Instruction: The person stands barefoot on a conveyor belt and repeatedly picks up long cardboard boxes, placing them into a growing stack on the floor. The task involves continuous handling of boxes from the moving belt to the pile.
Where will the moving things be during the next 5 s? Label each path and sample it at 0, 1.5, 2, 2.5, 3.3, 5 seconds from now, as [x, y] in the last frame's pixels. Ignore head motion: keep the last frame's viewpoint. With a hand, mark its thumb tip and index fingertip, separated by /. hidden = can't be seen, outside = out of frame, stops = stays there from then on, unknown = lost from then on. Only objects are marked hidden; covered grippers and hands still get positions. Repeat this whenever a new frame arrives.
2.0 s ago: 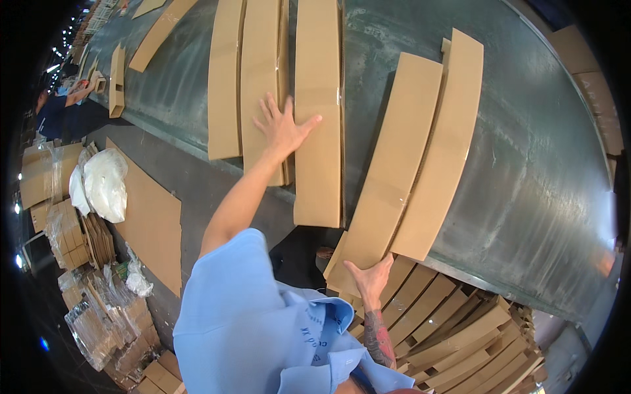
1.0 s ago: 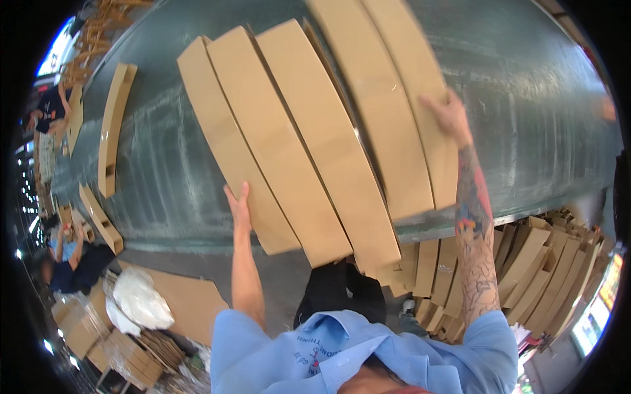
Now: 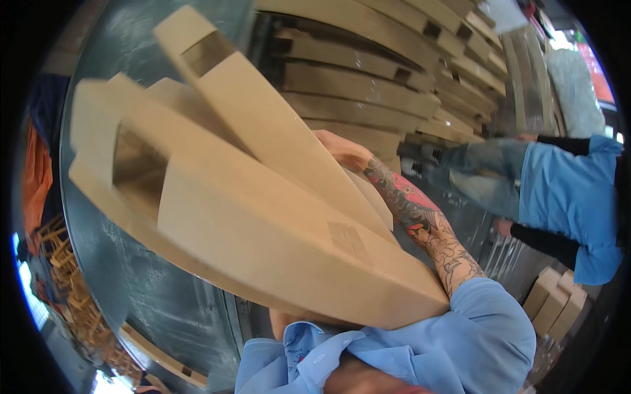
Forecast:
bunch of five long cardboard boxes: [261, 192] [328, 194] [326, 182] [337, 185] [343, 182] [351, 189]
left hand: [281, 225]/[284, 221] [342, 202]/[353, 201] [368, 202]/[383, 207] [381, 226]/[377, 222] [302, 224]/[309, 226] [268, 268]/[268, 262]
right hand: [301, 161]/[289, 141] [372, 194]/[360, 167] [367, 177]/[368, 160] [376, 198]/[373, 175] [391, 260]/[391, 250] [389, 270]/[386, 274]

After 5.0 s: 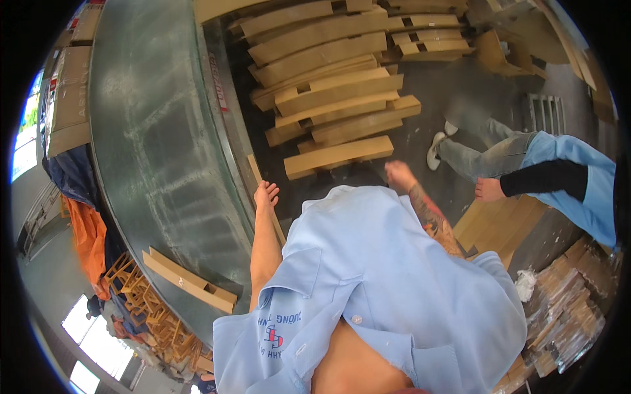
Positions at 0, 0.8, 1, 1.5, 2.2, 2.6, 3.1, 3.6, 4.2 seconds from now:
long cardboard box with square cutout: [272, 325] [272, 325] [272, 325] [272, 325] [267, 326] [266, 329] [257, 313] [266, 323] [272, 318]
long taped cardboard box with square cutout: [189, 281] [189, 281] [189, 281] [189, 281] [189, 281] [195, 278] [185, 274] [212, 335] [251, 341]
left hand: [264, 179]/[269, 180] [308, 207]/[308, 208] [310, 212]/[310, 213] [304, 233]/[304, 235] [275, 304]/[285, 318] [279, 326]/[277, 319] [277, 309]/[276, 304] [284, 318]/[280, 317] [285, 311]/[285, 310]
right hand: [386, 164]/[386, 170] [408, 160]/[407, 162] [408, 160]/[408, 162] [396, 130]/[399, 138] [229, 227]/[233, 219] [213, 263]/[214, 251] [199, 260]/[197, 253] [235, 300]/[228, 298] [269, 307]/[267, 310]

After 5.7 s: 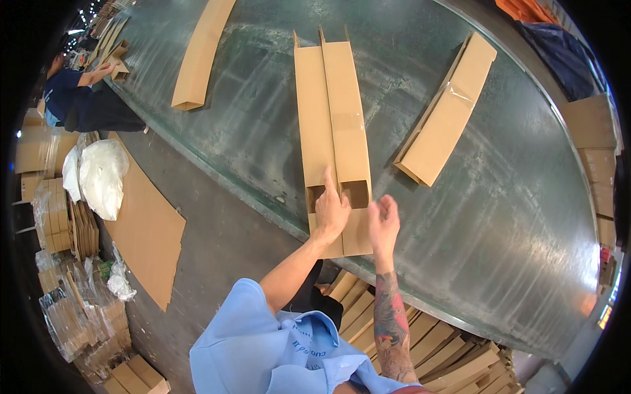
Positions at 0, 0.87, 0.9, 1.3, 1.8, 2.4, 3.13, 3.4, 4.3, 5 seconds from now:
long cardboard box with square cutout: [315, 138] [334, 135] [335, 133] [336, 126] [350, 131] [356, 132] [328, 202] [347, 291] [340, 283] [340, 293]
long taped cardboard box with square cutout: [349, 138] [376, 146] [377, 145] [375, 142] [388, 146] [392, 145] [366, 236] [364, 330] [359, 302] [357, 314]
long taped cardboard box with square cutout: [447, 108] [440, 161] [438, 164] [418, 163] [423, 163] [424, 155] [398, 274] [378, 364] [376, 319] [371, 328]
left hand: [343, 197]/[325, 167] [358, 191]/[353, 161] [359, 190]/[354, 160] [361, 183]/[358, 153] [371, 189]/[367, 155] [311, 130]/[312, 119] [294, 150]/[293, 135] [325, 196]/[316, 157] [352, 213]/[343, 163] [380, 243]/[366, 191]
right hand: [373, 203]/[384, 195] [417, 267]/[421, 261] [411, 268]/[415, 263] [374, 253]/[375, 252] [368, 260]/[374, 259] [347, 188]/[379, 188] [314, 287]/[328, 289] [292, 362]/[308, 365] [327, 334]/[341, 337] [297, 326]/[307, 334]

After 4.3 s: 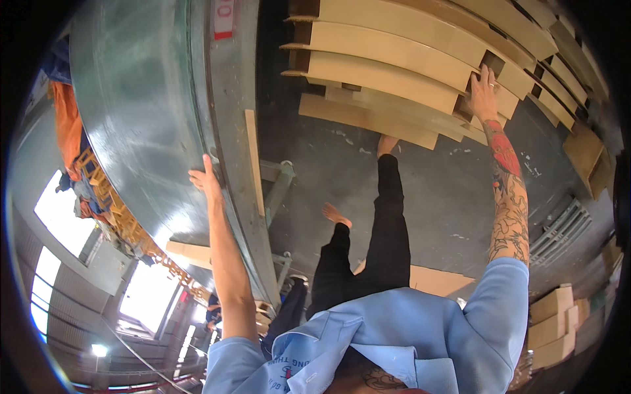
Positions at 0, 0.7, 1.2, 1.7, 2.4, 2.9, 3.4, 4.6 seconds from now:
long taped cardboard box with square cutout: [404, 51] [422, 159] stops
long taped cardboard box with square cutout: [414, 22] [429, 80] stops
long brown cardboard box: [189, 254] [189, 254] [189, 254] [186, 249] [190, 253] [222, 302] [187, 193] [421, 20]
left hand: [206, 154]/[189, 170] [213, 115]/[196, 142] [231, 195]/[216, 192] [204, 228]/[208, 240] [257, 302]/[224, 301] [226, 382]/[186, 366] [294, 384]/[293, 388] [276, 236]/[270, 226]
right hand: [472, 101]/[475, 77] [433, 161]/[453, 145] [401, 218]/[409, 213] [327, 196]/[337, 184] [222, 272]/[222, 249] [270, 341]/[253, 306] [265, 329]/[253, 304] [350, 201]/[361, 179]

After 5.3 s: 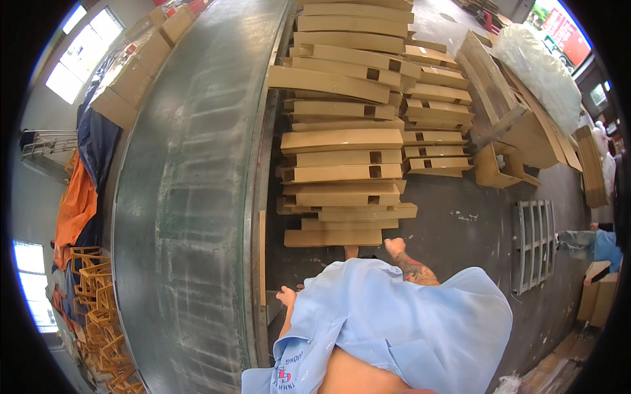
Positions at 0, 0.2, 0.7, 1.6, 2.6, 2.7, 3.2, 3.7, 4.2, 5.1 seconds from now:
left hand: [284, 284]/[280, 291] [286, 278]/[281, 285] [285, 262]/[283, 267] [288, 248]/[287, 251] [292, 246]/[290, 249] [290, 248]/[289, 251] [292, 250]/[292, 255] [294, 253]/[294, 256] [294, 249]/[295, 252] [269, 342]/[270, 339]
right hand: [388, 239]/[393, 243] [373, 237]/[376, 240] [379, 221]/[382, 223] [381, 237]/[385, 239] unknown

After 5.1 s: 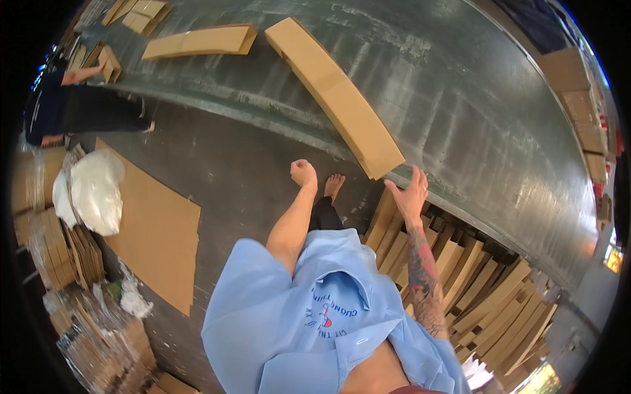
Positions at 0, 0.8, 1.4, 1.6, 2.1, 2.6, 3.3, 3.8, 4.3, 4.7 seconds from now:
long taped cardboard box: [335, 97] [393, 153] [442, 219] [445, 259] [436, 311] [480, 322] [471, 323] stops
long taped cardboard box: [197, 42] [232, 41] [261, 62] [290, 96] [345, 142] [434, 251] [484, 288] [513, 364] [519, 355] hidden
left hand: [301, 158]/[302, 159] [225, 49]/[234, 59] [275, 78]/[279, 79] [311, 132]/[318, 131] [335, 135]/[337, 139] [398, 251]/[401, 245] [394, 315]/[393, 306] [396, 261]/[389, 256] [334, 213]/[330, 220] [409, 231]/[404, 238]
right hand: [389, 184]/[415, 166] [376, 238]/[407, 211] [379, 274]/[415, 278] [374, 293]/[399, 306] [388, 327]/[405, 337] [459, 301]/[468, 300] [451, 315]/[468, 321] [507, 363]/[516, 376] [354, 308]/[346, 305] [366, 307]/[360, 305]

